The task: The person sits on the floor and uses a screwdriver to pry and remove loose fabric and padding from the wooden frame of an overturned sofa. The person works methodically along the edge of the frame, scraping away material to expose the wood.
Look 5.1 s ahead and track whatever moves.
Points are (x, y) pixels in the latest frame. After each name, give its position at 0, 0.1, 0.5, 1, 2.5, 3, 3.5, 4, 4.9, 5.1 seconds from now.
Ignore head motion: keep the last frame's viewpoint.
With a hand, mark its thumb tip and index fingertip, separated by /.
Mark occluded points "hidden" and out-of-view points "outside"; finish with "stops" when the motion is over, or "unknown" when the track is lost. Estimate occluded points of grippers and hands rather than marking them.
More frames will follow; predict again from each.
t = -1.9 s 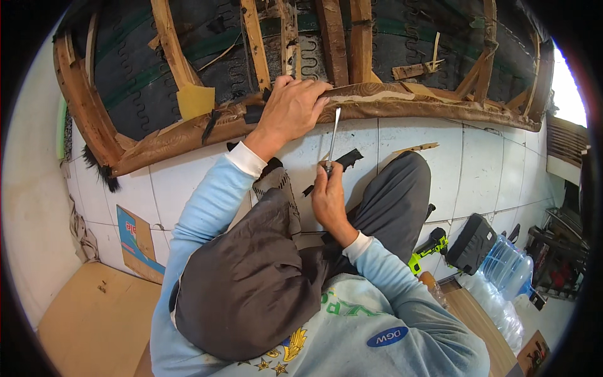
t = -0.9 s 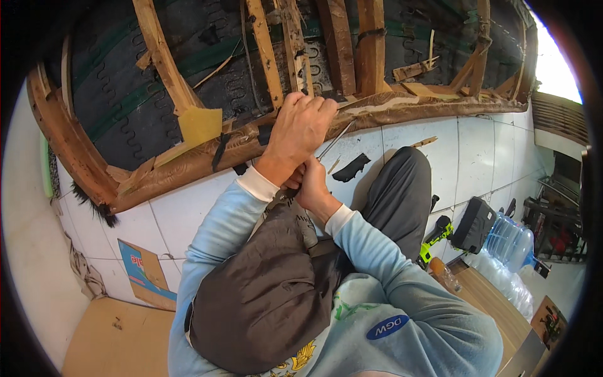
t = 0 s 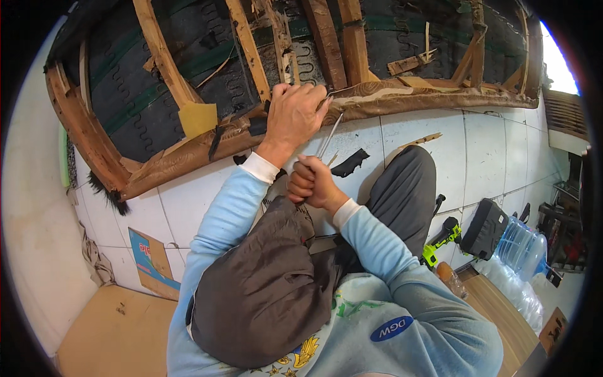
black-handled flathead screwdriver: (320, 154) (323, 160) (326, 156) (339, 148) (364, 139) (346, 148) (331, 146) (339, 152) (346, 150) (344, 149)
left hand: (330, 101)/(320, 100) (329, 101)/(319, 100) (327, 100)/(313, 101) (330, 103)/(316, 103) (356, 112)/(346, 75) (358, 124)/(338, 80) (354, 123)/(339, 81) (358, 128)/(340, 84) stops
right hand: (300, 154)/(314, 177) (305, 157)/(320, 180) (319, 149)/(318, 167) (326, 144)/(324, 165) (358, 161)/(359, 153) (336, 167)/(339, 162) (314, 159)/(318, 156) (325, 171)/(326, 168) (334, 170)/(340, 164) (332, 169)/(339, 164)

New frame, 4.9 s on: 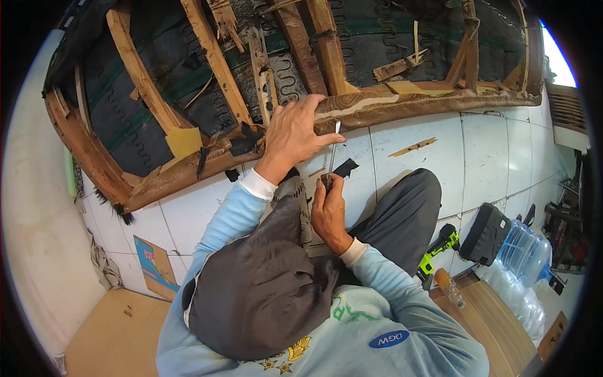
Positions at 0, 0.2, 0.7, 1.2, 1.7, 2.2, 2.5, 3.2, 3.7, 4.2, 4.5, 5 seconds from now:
black-handled flathead screwdriver: (332, 162) (330, 161) (321, 160) (332, 158) (345, 152) (371, 138) (370, 133) (371, 132) (370, 130) (375, 125) stops
left hand: (341, 139)/(320, 98) (342, 139)/(321, 98) (339, 135)/(320, 98) (334, 114)/(317, 104) (332, 113)/(327, 93) (329, 123)/(332, 112) stops
right hand: (320, 183)/(327, 176) (318, 182)/(325, 176) (306, 164)/(303, 178) (317, 156)/(317, 176) (337, 163)/(344, 175) (384, 153)/(390, 145) (384, 146)/(390, 137) (381, 144)/(388, 135) (383, 141)/(391, 132) (388, 136)/(394, 124) stops

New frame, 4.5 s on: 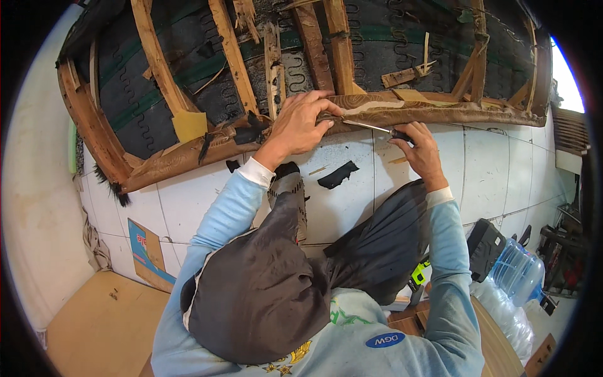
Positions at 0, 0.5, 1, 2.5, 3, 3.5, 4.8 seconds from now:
black-handled flathead screwdriver: (380, 130) (380, 129) (373, 134) (359, 160) (352, 157) (341, 154) (352, 150)
left hand: (331, 123)/(337, 113) (331, 123)/(337, 113) (330, 123)/(337, 100) (362, 136)/(336, 97) (359, 130)/(336, 92) (351, 139)/(341, 145) (361, 137)/(355, 144)
right hand: (394, 141)/(399, 128) (391, 142)/(397, 129) (383, 144)/(391, 138) (350, 182)/(350, 172) (341, 180)/(341, 170) (325, 166)/(321, 162) (342, 160)/(342, 169)

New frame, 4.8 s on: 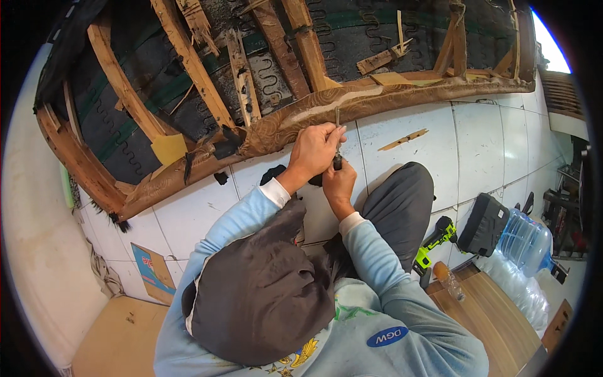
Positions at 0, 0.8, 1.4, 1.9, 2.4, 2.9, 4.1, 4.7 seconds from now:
black-handled flathead screwdriver: (337, 144) (359, 146) (342, 150) (349, 139) (350, 138) (343, 146) (382, 135) (338, 148)
brown patterned upholstery fabric strip with white backing: (324, 110) (324, 110) (324, 110) (324, 110) (324, 110) (328, 106) (328, 131) (327, 135)
left hand: (343, 130)/(338, 137) (364, 142)/(356, 134) (355, 130)/(353, 128) (356, 128)/(352, 129) (356, 126)/(354, 127) (350, 111)/(357, 119) (336, 151)/(339, 144) (294, 137)/(282, 116)
right hand: (329, 155)/(330, 164) (358, 163)/(351, 163) (343, 157)/(329, 158) (334, 149)/(339, 145) (332, 151)/(330, 161) (338, 155)/(343, 165) (367, 154)/(364, 158) (344, 174)/(351, 160)

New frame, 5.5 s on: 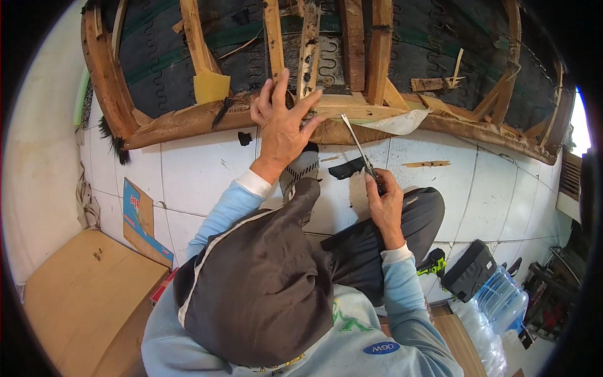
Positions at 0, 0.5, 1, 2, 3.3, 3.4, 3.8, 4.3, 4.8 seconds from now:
black-handled flathead screwdriver: (364, 155) (364, 149) (360, 149) (371, 143) (358, 157) (357, 157) (350, 155) (344, 159) (345, 160)
left hand: (323, 120)/(318, 104) (336, 117)/(331, 106) (338, 120)/(331, 105) (343, 122)/(331, 106) unknown
right hand: (368, 178)/(372, 173) (365, 171)/(371, 165) (362, 172)/(367, 165) (379, 158)/(386, 159) (360, 179)/(370, 173) (359, 180)/(368, 174) (349, 170)/(358, 168) (341, 168)/(339, 174) (339, 160)/(348, 181)

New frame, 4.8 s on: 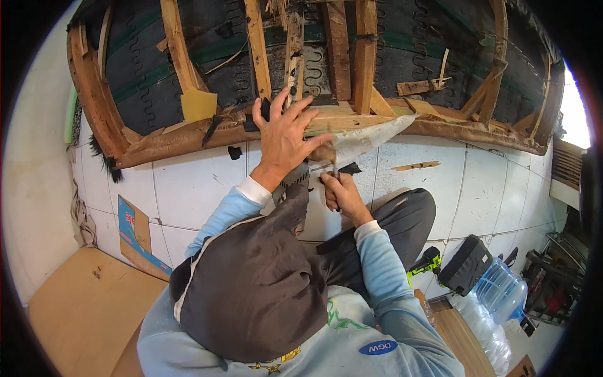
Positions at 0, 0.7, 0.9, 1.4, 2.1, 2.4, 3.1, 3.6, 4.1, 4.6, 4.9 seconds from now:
black-handled flathead screwdriver: (334, 170) (348, 166) (347, 164) (346, 164) (346, 165) (344, 166) (346, 165) (345, 161) (352, 162) (349, 164) (345, 164)
left hand: (331, 138)/(315, 113) (336, 144)/(314, 117) (335, 142)/(314, 118) (349, 62)/(321, 33) (347, 60)/(322, 37) (325, 125)/(321, 98) (348, 23)/(320, 35) (350, 28)/(322, 38) (345, 46)/(332, 42) (321, 138)/(325, 126) (322, 137)/(324, 125)
right hand: (329, 170)/(338, 190) (348, 179)/(351, 183) (347, 176)/(350, 180) (347, 174)/(348, 181) (346, 177)/(349, 182) (344, 177)/(344, 185) (348, 177)/(349, 186) (346, 176)/(346, 179) (349, 180)/(354, 178) (351, 182)/(361, 179) (344, 180)/(354, 178)

